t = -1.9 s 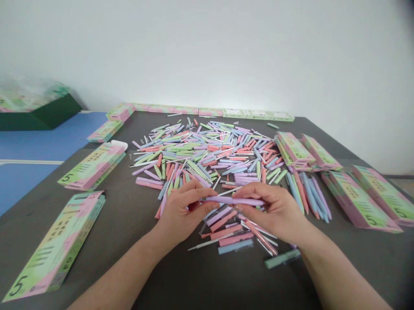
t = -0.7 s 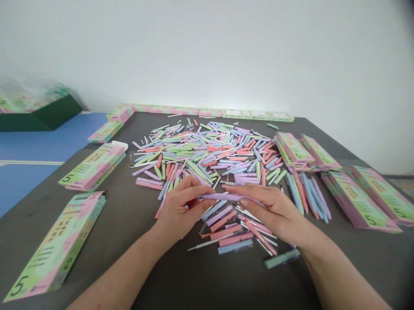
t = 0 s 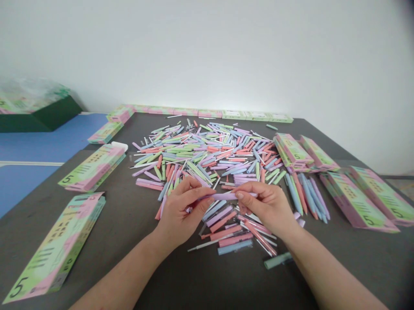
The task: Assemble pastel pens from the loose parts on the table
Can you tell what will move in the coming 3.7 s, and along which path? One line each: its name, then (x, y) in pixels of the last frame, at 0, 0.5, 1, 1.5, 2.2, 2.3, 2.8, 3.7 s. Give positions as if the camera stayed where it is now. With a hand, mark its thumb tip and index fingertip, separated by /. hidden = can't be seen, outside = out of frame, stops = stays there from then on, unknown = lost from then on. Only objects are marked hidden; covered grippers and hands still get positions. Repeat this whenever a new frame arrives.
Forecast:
left hand: (211, 199)/(218, 194) (214, 203)/(220, 198) (213, 202)/(220, 198) (215, 204)/(222, 201) (212, 203)/(220, 200) (212, 202)/(220, 200) (210, 203)/(220, 198) (217, 208)/(214, 202)
right hand: (234, 195)/(232, 196) (235, 197)/(237, 196) (237, 203)/(233, 195) (236, 202)/(233, 201) (232, 196)/(229, 206) (233, 198)/(223, 201) (234, 201)/(233, 198) (235, 200)/(237, 194)

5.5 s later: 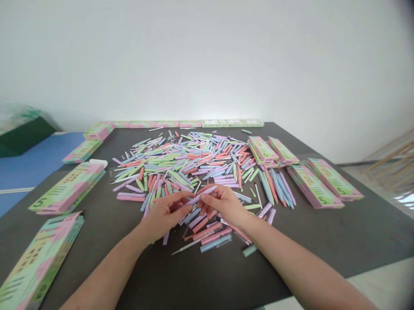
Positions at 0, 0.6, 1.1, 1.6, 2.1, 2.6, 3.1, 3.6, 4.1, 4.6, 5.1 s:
purple tapered pen barrel: (206, 193) (205, 194) (205, 194) (210, 194) (211, 196) (211, 200) (210, 201) stops
right hand: (200, 196)/(198, 197) (197, 197)/(197, 197) (199, 198)/(197, 196) (206, 198)/(205, 193) (207, 203)/(208, 197) (203, 200)/(210, 210) (200, 197)/(209, 210) (198, 199)/(207, 213) (197, 201)/(203, 213) (206, 200)/(203, 200) (205, 201)/(206, 204)

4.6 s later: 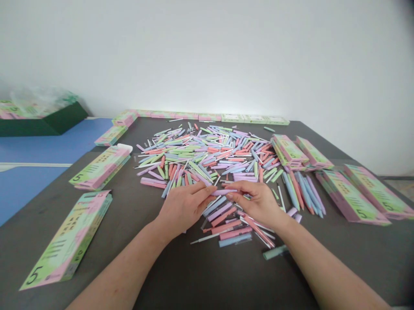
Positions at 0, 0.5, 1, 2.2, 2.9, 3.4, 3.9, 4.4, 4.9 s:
right hand: (228, 194)/(225, 193) (228, 195)/(227, 198) (228, 194)/(227, 199) (225, 198)/(222, 194) (225, 198)/(222, 195) (222, 197)/(224, 204) (229, 196)/(226, 192) (228, 191)/(232, 206) (228, 192)/(230, 200)

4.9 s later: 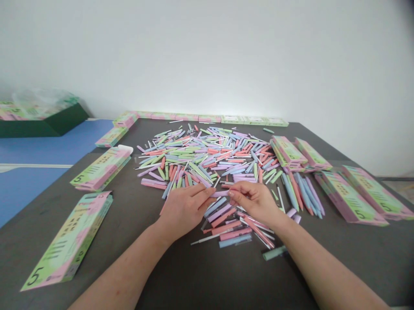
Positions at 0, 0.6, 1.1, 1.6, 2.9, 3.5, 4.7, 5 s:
purple tapered pen barrel: (229, 193) (229, 194) (229, 194) (229, 193) (232, 190) (238, 185) (246, 180) (249, 179)
right hand: (228, 193)/(230, 201) (229, 196)/(226, 194) (228, 193)/(229, 203) (226, 196)/(227, 194) (229, 191)/(233, 190) (239, 185)/(240, 183) (249, 177)/(251, 178) (255, 173)/(257, 175)

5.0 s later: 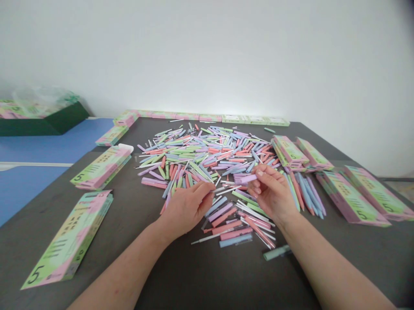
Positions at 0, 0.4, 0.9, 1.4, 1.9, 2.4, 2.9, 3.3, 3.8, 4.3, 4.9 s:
purple pen body with white refill: (199, 198) (200, 198) (200, 200) (206, 211) (205, 224) (197, 216) (188, 205) (187, 204) (189, 204) (191, 204) (192, 207)
purple tapered pen barrel: (250, 178) (249, 188) (238, 195) (237, 194) (233, 201) (237, 193) (242, 181) (244, 175) hidden hidden hidden
left hand: (211, 195)/(214, 192) (211, 195)/(214, 193) (213, 197)/(216, 193) (219, 202)/(224, 199) (222, 204)/(231, 202) (215, 192)/(217, 195) (203, 180)/(207, 182) (202, 178)/(206, 181) (205, 180)/(208, 183) (207, 181)/(209, 184) (209, 183)/(210, 187)
right hand: (256, 173)/(258, 175) (246, 178)/(246, 180) (232, 191)/(229, 188) (230, 188)/(231, 191) (229, 190)/(229, 192) (236, 182)/(231, 184) (241, 184)/(239, 178) (252, 176)/(250, 174) (248, 185)/(242, 180) (268, 166)/(263, 164) (255, 187)/(251, 186)

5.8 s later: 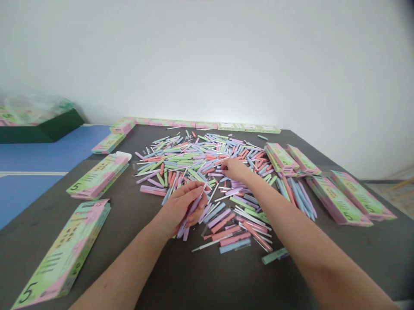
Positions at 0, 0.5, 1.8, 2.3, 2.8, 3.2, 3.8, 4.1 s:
purple pen body with white refill: (191, 212) (180, 200) (164, 189) (157, 187) (164, 191) (187, 215) (195, 225) (195, 225)
purple tapered pen barrel: hidden hidden (204, 185) (203, 185) (204, 193) (231, 184) (244, 181) (238, 186)
left hand: (207, 188)/(209, 191) (191, 178)/(193, 180) (172, 167)/(176, 167) (164, 163)/(167, 164) (174, 167)/(176, 169) (205, 191)/(207, 193) (215, 205)/(217, 210) (216, 206)/(218, 210)
right hand: (220, 173)/(219, 168) (228, 170)/(224, 170) (204, 183)/(206, 185) (202, 187)/(198, 180) (207, 198)/(202, 183) (235, 179)/(234, 176) (247, 179)/(247, 176) (241, 185)/(240, 181)

